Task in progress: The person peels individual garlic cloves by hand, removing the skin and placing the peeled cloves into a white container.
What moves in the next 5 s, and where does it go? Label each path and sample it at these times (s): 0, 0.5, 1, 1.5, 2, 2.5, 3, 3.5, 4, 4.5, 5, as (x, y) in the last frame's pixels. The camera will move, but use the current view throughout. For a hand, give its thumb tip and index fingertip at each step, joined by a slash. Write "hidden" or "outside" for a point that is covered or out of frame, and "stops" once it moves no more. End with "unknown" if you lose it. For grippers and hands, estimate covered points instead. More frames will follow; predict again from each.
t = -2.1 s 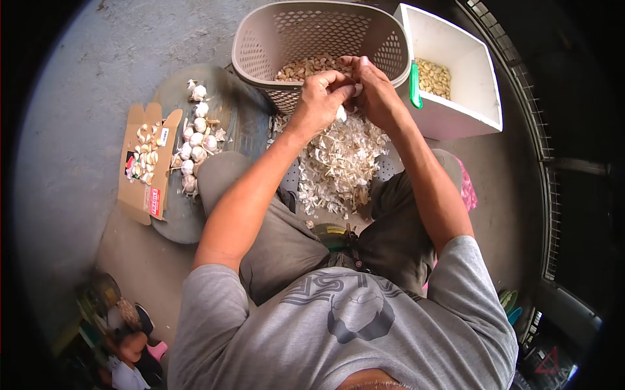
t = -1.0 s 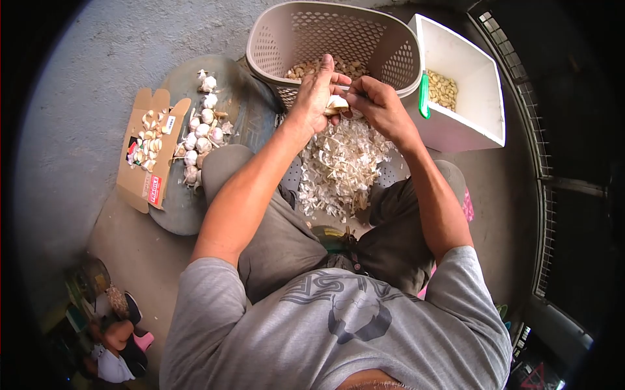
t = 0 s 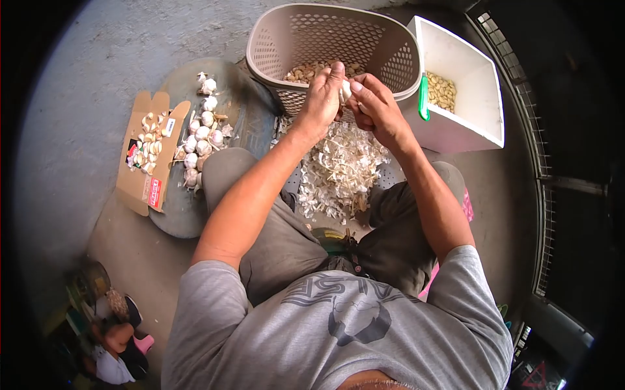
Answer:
partial garlic bulb: (345, 92) (340, 100) (343, 97) (344, 102) (350, 89) (356, 76) (351, 77) (346, 78) (341, 79) (355, 76) hidden
white garlic clove: hidden hidden hidden hidden hidden hidden hidden hidden hidden (336, 67) (351, 82)
left hand: (338, 60)/(349, 82) (336, 67)/(336, 92) (352, 76)/(351, 89) (353, 78)/(351, 95) (333, 62)/(351, 78) (338, 74)/(344, 74) (338, 67)/(338, 63) (360, 75)/(360, 77) (334, 65)/(343, 68) (333, 58)/(335, 57) (349, 74)/(354, 82)
right hand: (353, 86)/(352, 97) (339, 90)/(347, 102) (362, 80)/(361, 92) (366, 87)/(367, 92) (341, 90)/(348, 89) (366, 69)/(359, 80) (343, 102)/(341, 102) (363, 73)/(353, 82) (351, 76)/(347, 79) (361, 73)/(348, 75) (349, 90)/(353, 72)

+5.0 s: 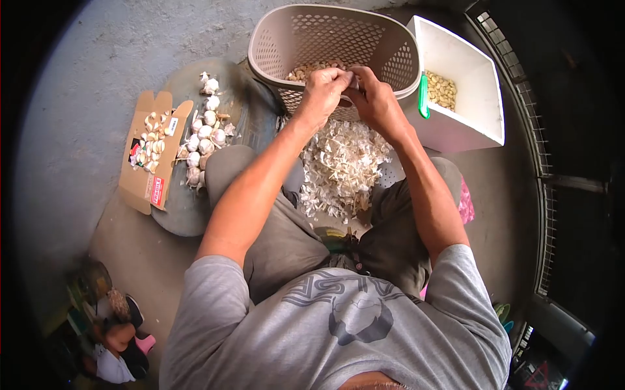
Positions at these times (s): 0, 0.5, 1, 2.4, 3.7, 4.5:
white garlic clove: (352, 80) (355, 77) (355, 81) (362, 101) (362, 104) (369, 94)
left hand: (350, 73)/(355, 81) (351, 67)/(356, 76) (355, 71)/(345, 80) (354, 96)/(348, 98) (358, 94)/(355, 93) (360, 96)/(360, 92)
right hand: (350, 88)/(353, 70) (354, 84)/(356, 81) (359, 75)/(358, 91) (363, 109)/(375, 105) (358, 113)/(365, 106) (368, 97)/(374, 99)

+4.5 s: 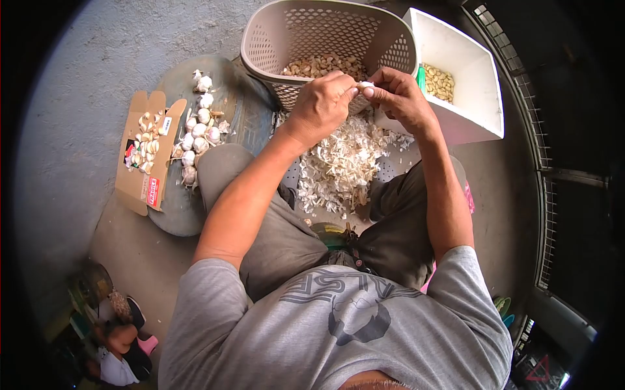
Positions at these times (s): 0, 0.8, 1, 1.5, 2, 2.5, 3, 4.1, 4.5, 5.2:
white garlic clove: (364, 87) (344, 79) (345, 77) (361, 94) (355, 88) (343, 42) hidden hidden hidden hidden
left hand: (355, 89)/(355, 85) (345, 75)/(354, 79) (342, 69)/(352, 76) (360, 80)/(360, 98) (366, 98)/(356, 98) (352, 81)/(344, 65) (352, 67)/(348, 82) (342, 64)/(351, 79) (346, 62)/(354, 78) (339, 64)/(345, 71)
right hand: (364, 90)/(370, 92) (342, 95)/(347, 84) (362, 76)/(360, 70) (362, 74)/(370, 83) (362, 82)/(365, 82) (377, 56)/(370, 56) (358, 74)/(353, 73) (360, 70)/(363, 85) (359, 77)/(355, 90) (353, 81)/(355, 83)

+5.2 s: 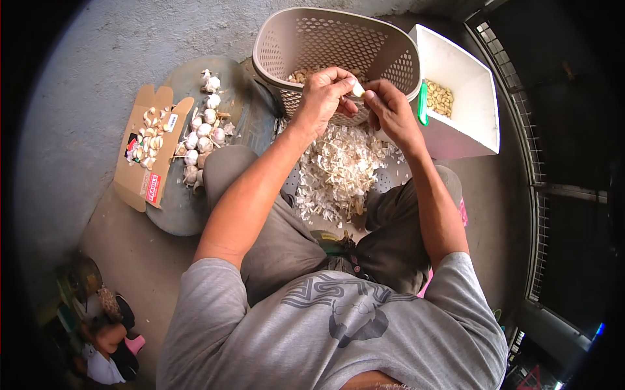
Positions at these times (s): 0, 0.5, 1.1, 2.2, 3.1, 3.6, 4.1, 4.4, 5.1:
left hand: (352, 76)/(356, 83) (356, 77)/(361, 91) (363, 80)/(345, 94) (350, 71)/(340, 87) (340, 52)/(378, 71) (393, 138)/(387, 92) (554, 348)/(553, 326) (518, 349)/(516, 339) (519, 336)/(517, 329)
right hand: (363, 94)/(364, 96) (376, 88)/(371, 96) (371, 96)/(374, 97) (375, 107)/(374, 107) (412, 153)/(423, 49) (503, 171)/(422, 92) (281, 274)/(261, 286) (277, 326)/(288, 329) (317, 332)/(311, 325)

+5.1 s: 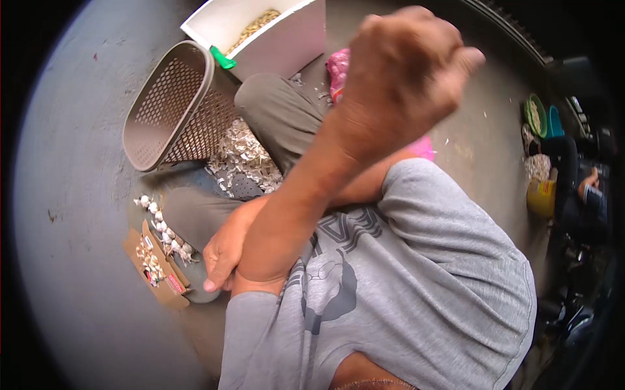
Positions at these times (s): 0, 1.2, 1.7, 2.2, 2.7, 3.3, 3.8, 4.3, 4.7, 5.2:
pink mesh bag of garlic: (342, 78) (370, 102) (369, 101) (368, 99) (367, 96) (367, 94) (366, 92) (363, 90) (362, 94) (248, 113)
left hand: (471, 61)/(450, 58) (211, 243)/(212, 238) (254, 264)/(260, 260) (253, 267)/(260, 264) (250, 259)/(258, 257) (247, 255)/(256, 255) (247, 255)/(257, 255) (245, 257)/(257, 255) (230, 261)/(241, 255) (186, 203)/(180, 198)
right hand: (212, 278)/(237, 276) (397, 147)/(390, 146) (365, 126)/(370, 120) (372, 122)/(377, 117) (370, 118)/(375, 113) (380, 100)/(386, 96) (379, 97)/(384, 94) (381, 112)/(379, 113) (384, 140)/(383, 140) (394, 144)/(388, 141)

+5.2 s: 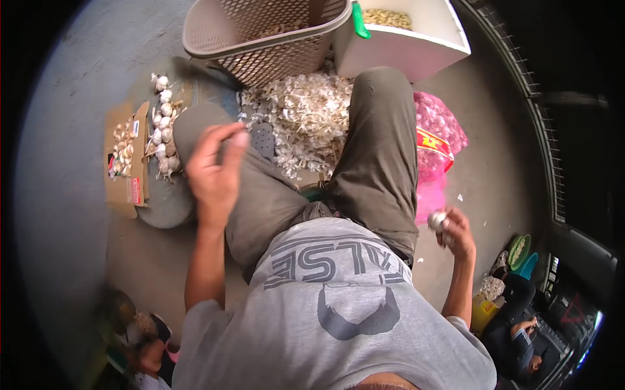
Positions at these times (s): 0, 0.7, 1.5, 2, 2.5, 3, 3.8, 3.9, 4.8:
long-stemmed white garlic bulb: (437, 220) (284, 63) (266, 48) (257, 44) (244, 41) (216, 38) (232, 33) (243, 31) (249, 16)
pinkish garlic bulb: (445, 237) (336, 79) hidden hidden hidden (181, 101) (176, 107) stops
left hand: (244, 136)/(238, 123) (275, 42)/(287, 51) (261, 25)/(269, 45) (241, 28)/(253, 39) (231, 21)/(247, 31) (208, 22)/(214, 40) (220, 18)/(236, 20) (229, 17)/(244, 20) (242, 3)/(254, 16)
right hand: (446, 222)/(438, 212) (328, 38)/(317, 36) (269, 58)/(278, 54) (291, 60)/(306, 68) (296, 97)/(305, 87) (178, 112)/(175, 98) (261, 7)/(256, 26) (253, 34)/(255, 31) (248, 24)/(262, 33)

